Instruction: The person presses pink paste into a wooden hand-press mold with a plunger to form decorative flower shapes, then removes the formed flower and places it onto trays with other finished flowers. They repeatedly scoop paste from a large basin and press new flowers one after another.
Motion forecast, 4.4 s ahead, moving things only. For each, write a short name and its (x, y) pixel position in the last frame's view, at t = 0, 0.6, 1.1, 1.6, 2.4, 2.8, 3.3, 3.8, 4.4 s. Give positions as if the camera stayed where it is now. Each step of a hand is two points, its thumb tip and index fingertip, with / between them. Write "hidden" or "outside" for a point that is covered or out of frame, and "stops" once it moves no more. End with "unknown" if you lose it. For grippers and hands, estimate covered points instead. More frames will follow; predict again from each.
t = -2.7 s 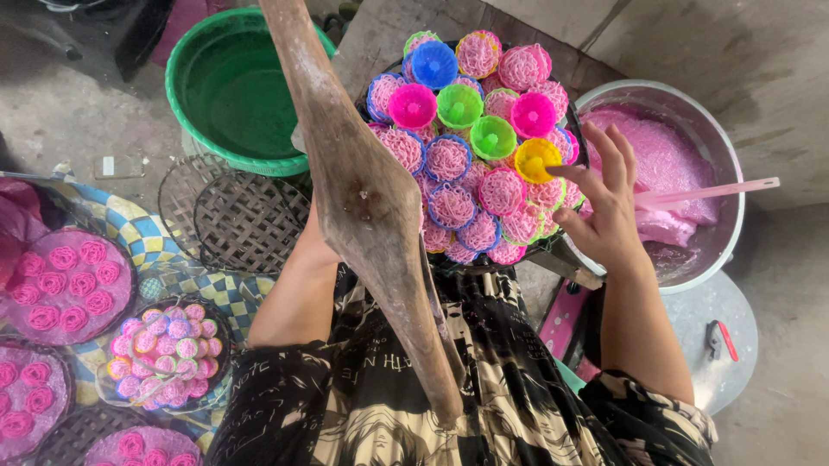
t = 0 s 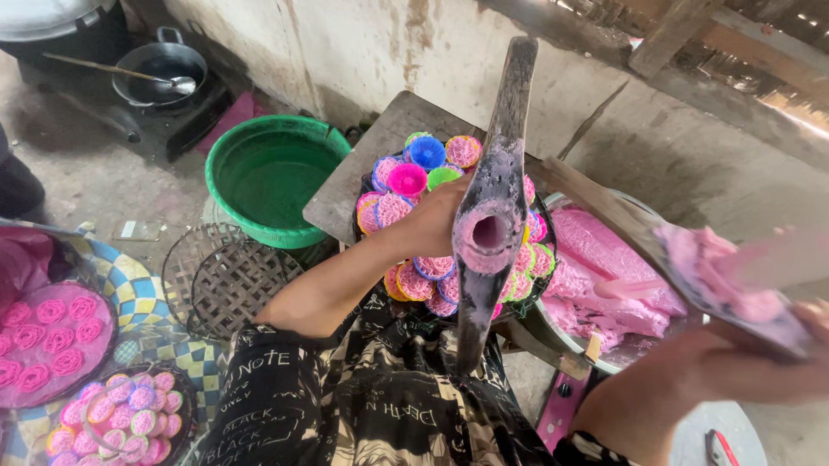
wooden press half with metal barrel: (490, 230) (355, 253) (356, 264) (359, 265) (405, 191) (410, 213) (413, 217) (417, 222) (418, 222)
wooden press half with white plunger: (719, 285) (447, 305) (443, 321) (445, 323) (472, 164) (455, 180) (470, 187) stops
left hand: (493, 243)/(505, 208) (392, 295)/(394, 274) (386, 302)/(389, 287) (385, 302)/(389, 288) (392, 171)/(453, 166) (393, 193)/(472, 184) (401, 196)/(477, 188) (405, 202)/(481, 197) (408, 202)/(485, 200)
right hand: (799, 318)/(786, 319) (529, 338)/(552, 320) (472, 371)/(484, 334) (474, 406)/(484, 343) (516, 274)/(532, 241) (471, 263)/(496, 221) (474, 261)/(494, 235) (488, 254)/(503, 238) (477, 266)/(501, 242)

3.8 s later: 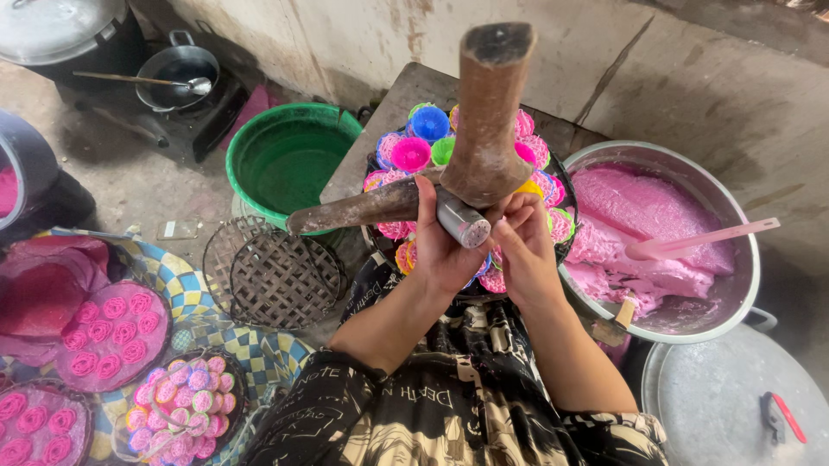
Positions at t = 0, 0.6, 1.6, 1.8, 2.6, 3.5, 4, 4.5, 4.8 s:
wooden press half with metal barrel: (425, 199) (426, 199) (424, 201) (424, 201) (418, 197) (375, 246) (502, 234) (490, 236) (487, 245)
wooden press half with white plunger: (484, 162) (480, 159) (497, 166) (503, 170) (502, 171) (496, 222) (579, 239) (569, 245) (562, 254)
wooden-handled scraping knife: (626, 312) (626, 312) (626, 312) (626, 312) (626, 312) (634, 342) (668, 319) (600, 302) (585, 302)
left hand: (411, 180)/(489, 167) (414, 180)/(493, 169) (417, 183)/(488, 169) (417, 181)/(493, 169) (405, 186)/(474, 169) (395, 255)/(418, 205) (548, 242)/(547, 202) (538, 247)/(538, 202) (529, 261)/(531, 212)
right hand: (499, 225)/(514, 207) (489, 239)/(513, 211) (481, 246)/(511, 211) (483, 242)/(512, 209) (489, 270)/(513, 207) (627, 332)/(637, 339) (666, 324)/(658, 318) (599, 313)/(597, 311) (583, 312)/(582, 314)

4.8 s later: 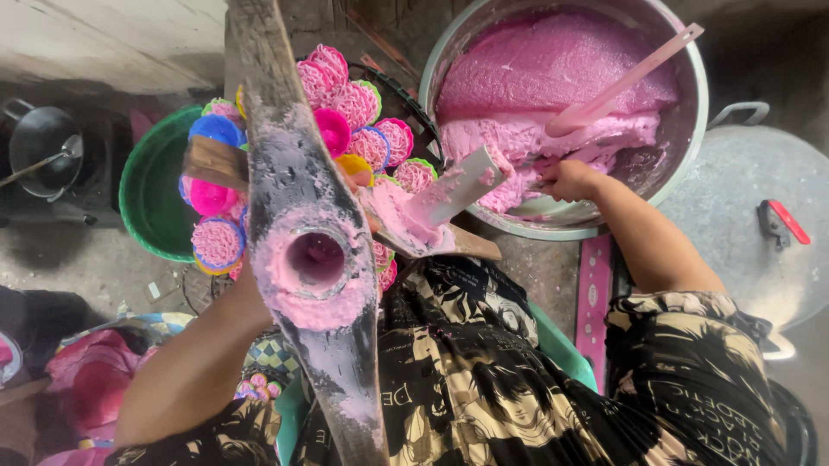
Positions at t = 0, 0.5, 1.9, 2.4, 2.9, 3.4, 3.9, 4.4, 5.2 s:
wooden press half with metal barrel: (315, 259) (354, 232) (493, 145) (513, 167) (471, 127) (513, 161) (494, 122) (480, 110) (485, 122)
wooden press half with white plunger: (412, 217) (420, 221) (469, 176) (481, 199) (495, 183) (482, 190) (476, 154) (469, 151) (467, 149)
wooden-handled scraping knife: (541, 181) (627, 172) (664, 176) (646, 173) (695, 135) (627, 135) (703, 151) (613, 159) (565, 144)
left hand: (373, 249)/(356, 186) (375, 254)/(359, 180) (477, 150)/(470, 121) (495, 160)/(493, 137) (470, 108)/(472, 80) (496, 159)/(492, 135) (478, 112)/(478, 79) (470, 106)/(462, 80) (466, 105)/(463, 95)
right hand: (542, 193)/(544, 193) (648, 184)/(639, 169) (670, 183)/(668, 158) (575, 171)/(544, 157) (676, 152)/(722, 117) (588, 171)/(626, 132) (687, 165)/(721, 146) (608, 170)/(624, 146) (563, 169)/(582, 151)

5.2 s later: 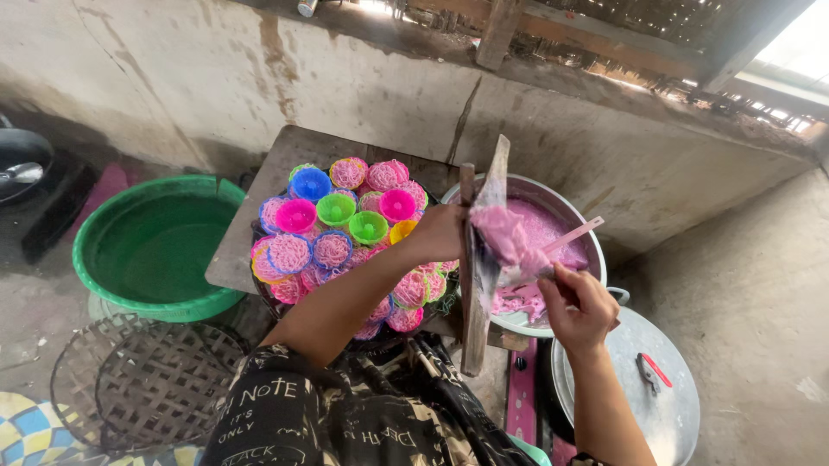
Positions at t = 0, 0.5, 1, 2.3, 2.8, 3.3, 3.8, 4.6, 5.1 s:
wooden press half with metal barrel: (483, 250) (441, 222) (328, 154) (386, 205) (444, 205) (416, 201) (423, 193) (423, 203) (395, 172)
wooden press half with white plunger: (466, 265) (453, 289) (427, 239) (437, 181) (499, 137) (455, 159) (450, 163) (451, 177) (419, 140)
wooden-handled scraping knife: (544, 269) (547, 280) hidden (503, 304) stops
left hand: (474, 234)/(470, 229) (439, 226)/(443, 210) (383, 186)/(384, 150) (391, 234)/(396, 186) (369, 46)/(404, 5) (319, 83)/(353, 74) (319, 83)/(346, 81) (319, 78)/(352, 85) unknown
right hand: (546, 283)/(560, 272) (557, 294)/(564, 275) (555, 286)/(459, 279) (474, 264)/(431, 238) (599, 204)/(500, 260) (517, 183)/(476, 226) (508, 197)/(490, 209) (522, 219)/(503, 245) (474, 156)/(456, 194)

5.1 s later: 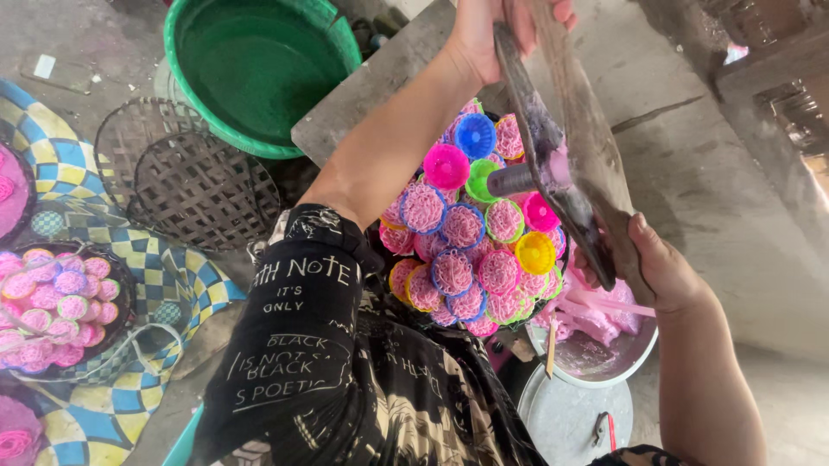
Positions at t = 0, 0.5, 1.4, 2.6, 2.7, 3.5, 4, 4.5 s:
wooden press half with metal barrel: (544, 168) (514, 151) (515, 173) (259, 218) stops
wooden press half with white plunger: (593, 155) (547, 133) (548, 162) (179, 190) (180, 190) (189, 195) (196, 198) (202, 200)
right hand: (640, 218)/(584, 228) (601, 196)/(575, 231) (592, 221)/(576, 244) (495, 169)/(488, 155) (495, 167)/(495, 159) (510, 179)/(495, 168) (509, 183)/(493, 167) (511, 182)/(492, 161)

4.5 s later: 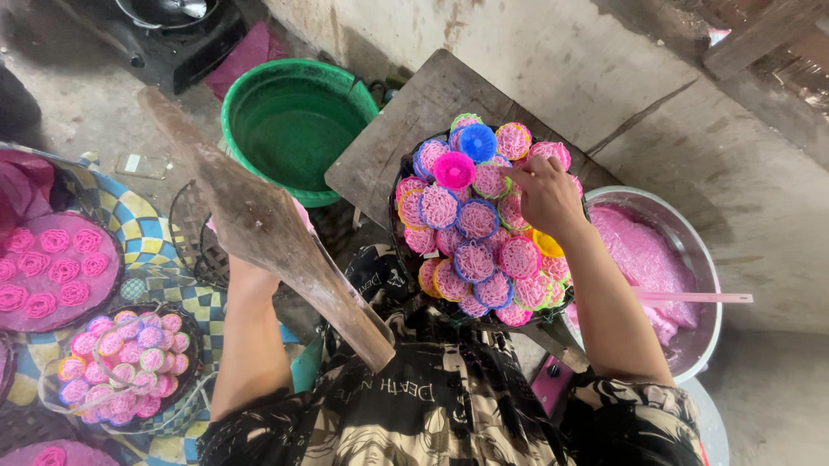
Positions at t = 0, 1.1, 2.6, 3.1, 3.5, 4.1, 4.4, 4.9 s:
wooden press half with metal barrel: (308, 233) (503, 250) (290, 196) (336, 197) (422, 175) (435, 185) (404, 186) (416, 180)
wooden press half with white plunger: (259, 223) (761, 377) (504, 201) (428, 186) (462, 204) (496, 234) (475, 234) (511, 252)
wooden-handled scraping knife: (600, 342) (600, 342) hidden (645, 352) (596, 360) (567, 355) (592, 351) (552, 328)
left hand: (304, 226)/(291, 209) (482, 264)/(497, 238) (357, 192)/(347, 162) (357, 157)/(379, 123) (417, 166)/(432, 126) (440, 192)/(447, 188) (415, 188)/(421, 170) (444, 196)/(446, 172)
right hand: (527, 186)/(505, 170) (725, 279)/(788, 248) (587, 320)/(601, 328) (656, 355)/(649, 348) (610, 358)/(608, 355) (582, 352)/(578, 349) (614, 351)/(612, 352) (564, 331)/(563, 326)

